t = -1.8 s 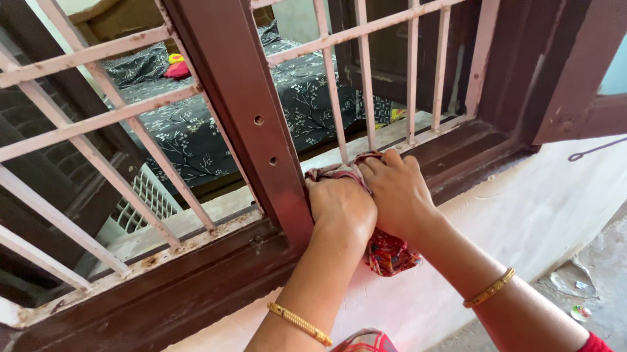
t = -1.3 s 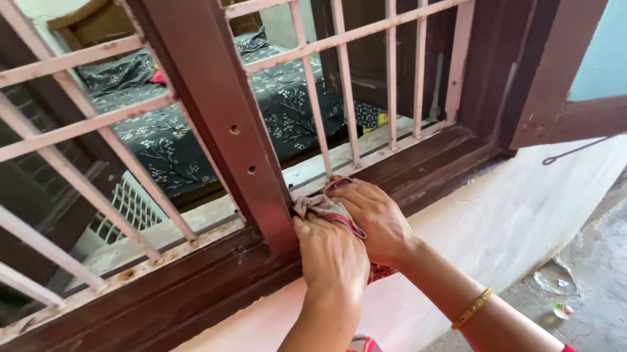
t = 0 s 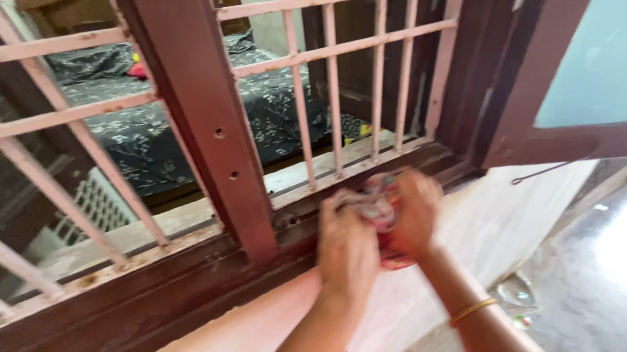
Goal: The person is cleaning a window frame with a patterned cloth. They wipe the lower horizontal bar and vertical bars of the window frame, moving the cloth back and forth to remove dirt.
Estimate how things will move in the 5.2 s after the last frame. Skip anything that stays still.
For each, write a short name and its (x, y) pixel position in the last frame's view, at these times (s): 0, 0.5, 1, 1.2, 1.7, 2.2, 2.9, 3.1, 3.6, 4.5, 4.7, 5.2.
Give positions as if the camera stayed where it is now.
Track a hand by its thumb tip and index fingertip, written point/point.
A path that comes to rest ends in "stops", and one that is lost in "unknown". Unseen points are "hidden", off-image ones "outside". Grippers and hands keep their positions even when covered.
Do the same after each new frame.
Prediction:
red patterned cloth: (377, 213) (354, 213) (359, 205) (355, 203) (364, 208) (396, 200) (397, 195) (406, 192) (402, 188) (330, 223) (326, 225) (409, 200)
left hand: (358, 224)/(357, 212) (327, 233)/(318, 220) (359, 188)/(342, 180) (361, 201)/(343, 180) (372, 209)/(358, 182) (384, 191)/(368, 178) (387, 198)/(379, 176) (398, 191)/(387, 169) (392, 199)/(381, 187) (322, 245)/(310, 217) (321, 253)/(306, 223) (393, 215)/(387, 210)
right hand: (371, 202)/(393, 184) (333, 203)/(360, 172) (339, 182)/(343, 173) (343, 195)/(344, 178) (356, 200)/(352, 175) (381, 181)/(375, 162) (394, 181)/(405, 153) (400, 171)/(406, 142) (414, 183)/(423, 157) (354, 222)/(356, 191) (348, 224)/(350, 190) (432, 178)/(433, 156)

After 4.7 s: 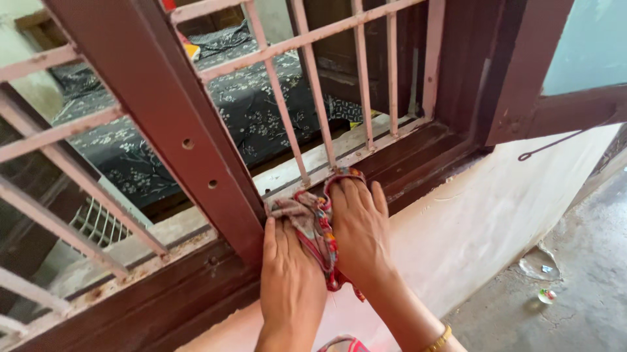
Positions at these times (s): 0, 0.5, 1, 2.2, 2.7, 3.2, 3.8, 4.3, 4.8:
red patterned cloth: (315, 223) (402, 188) (371, 209) (418, 178) (423, 181) (392, 193) (315, 232) (230, 312) outside
left hand: (312, 252)/(295, 222) (385, 206)/(379, 201) (343, 228)/(343, 213) (408, 202)/(396, 175) (406, 193)/(400, 171) (369, 206)/(373, 185) (294, 267)/(293, 237) outside/(201, 328) outside
right hand: (337, 220)/(337, 186) (425, 163)/(425, 140) (388, 221)/(409, 175) (426, 178)/(455, 149) (444, 187)/(463, 143) (408, 182)/(436, 159) (347, 226)/(366, 197) (250, 332)/(278, 268) (95, 322)/(93, 294)

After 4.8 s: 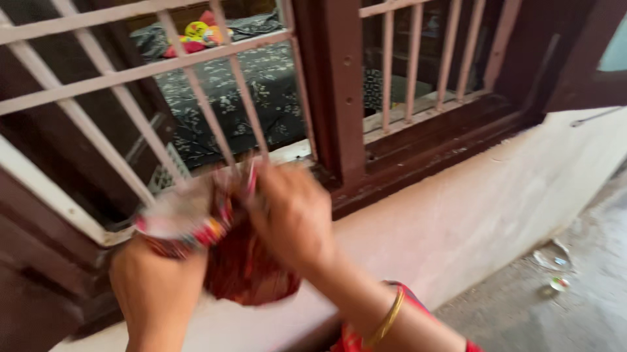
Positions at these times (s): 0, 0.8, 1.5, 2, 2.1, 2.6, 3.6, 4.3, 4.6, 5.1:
red patterned cloth: (218, 225) (267, 201) (145, 247) (279, 200) (282, 198) (220, 229) (190, 238) (350, 192) (309, 202) (193, 261)
left hand: (210, 234)/(186, 231) (265, 220)/(242, 205) (147, 274)/(118, 248) (288, 213)/(263, 190) (299, 210)/(274, 186) (218, 243)/(194, 223) (203, 253)/(164, 244) (344, 197)/(342, 192) (290, 212)/(287, 202) (189, 277)/(163, 254)
right hand: (252, 200)/(258, 176) (274, 235)/(272, 191) (162, 283)/(148, 241) (302, 228)/(285, 187) (315, 224)/(295, 186) (247, 249)/(224, 203) (220, 239)/(198, 218) (370, 205)/(362, 193) (330, 215)/(320, 195) (215, 251)/(209, 233)

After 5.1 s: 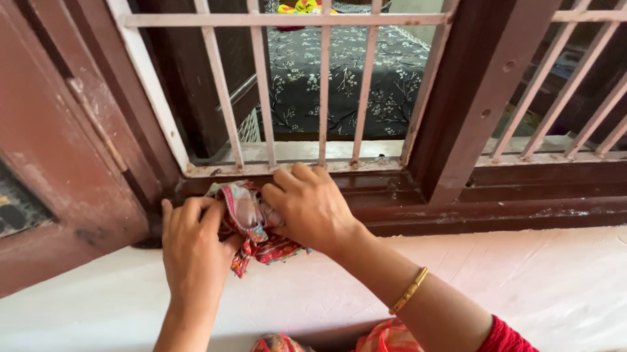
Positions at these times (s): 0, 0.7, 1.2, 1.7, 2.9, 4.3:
red patterned cloth: (253, 223) (409, 213) outside (455, 141) (465, 8) (441, 38)
left hand: (242, 235)/(228, 205) (394, 217)/(390, 193) (497, 37)/(491, 2) (429, 202)/(427, 179) (457, 74)/(443, 40) (413, 175)/(424, 128)
right hand: (276, 221)/(278, 201) (426, 223)/(430, 210) outside (428, 166)/(459, 129) (495, 9)/outside (489, 9)/outside

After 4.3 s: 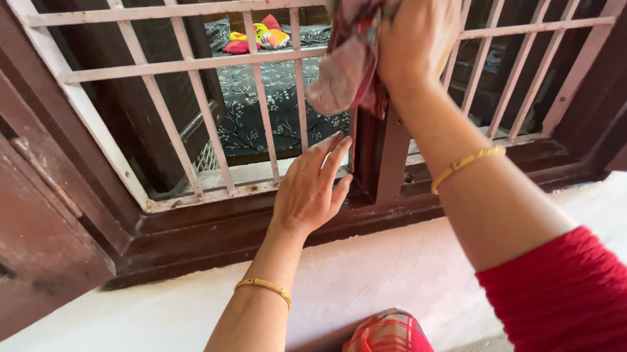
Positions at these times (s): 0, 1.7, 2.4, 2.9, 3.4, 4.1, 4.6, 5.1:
red patterned cloth: (353, 59) (348, 57) (373, 127) (353, 18) (373, 63) (394, 112) (388, 165) (309, 150)
left hand: (348, 177)/(347, 138) (350, 176)/(342, 154) (345, 181)/(334, 162) (376, 69)/(331, 39) unknown
right hand: (386, 31)/outside (389, 18)/outside (377, 136)/(411, 90) (399, 21)/outside unknown

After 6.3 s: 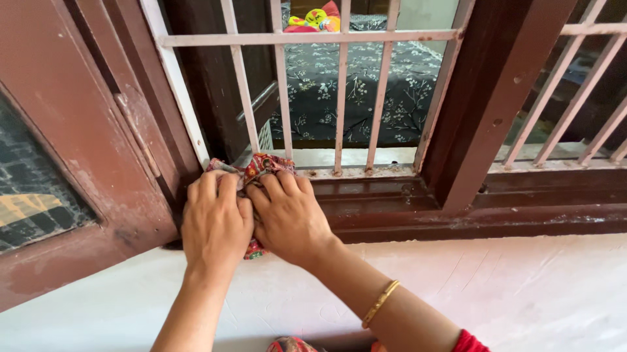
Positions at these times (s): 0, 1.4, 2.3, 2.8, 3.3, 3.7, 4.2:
red patterned cloth: (250, 188) (253, 187) (369, 194) (273, 192) (274, 193) (378, 195) (311, 200)
left hand: (239, 195)/(235, 181) (243, 199)/(241, 185) (386, 189)/(380, 183) (273, 189)/(265, 183) (277, 194)/(267, 187) (393, 197)/(382, 191) (312, 208)/(306, 202)
right hand: (256, 218)/(251, 188) (257, 224)/(257, 191) (387, 221)/(398, 186) (280, 231)/(287, 184) (289, 225)/(289, 194) (395, 235)/(398, 190) (329, 233)/(323, 199)

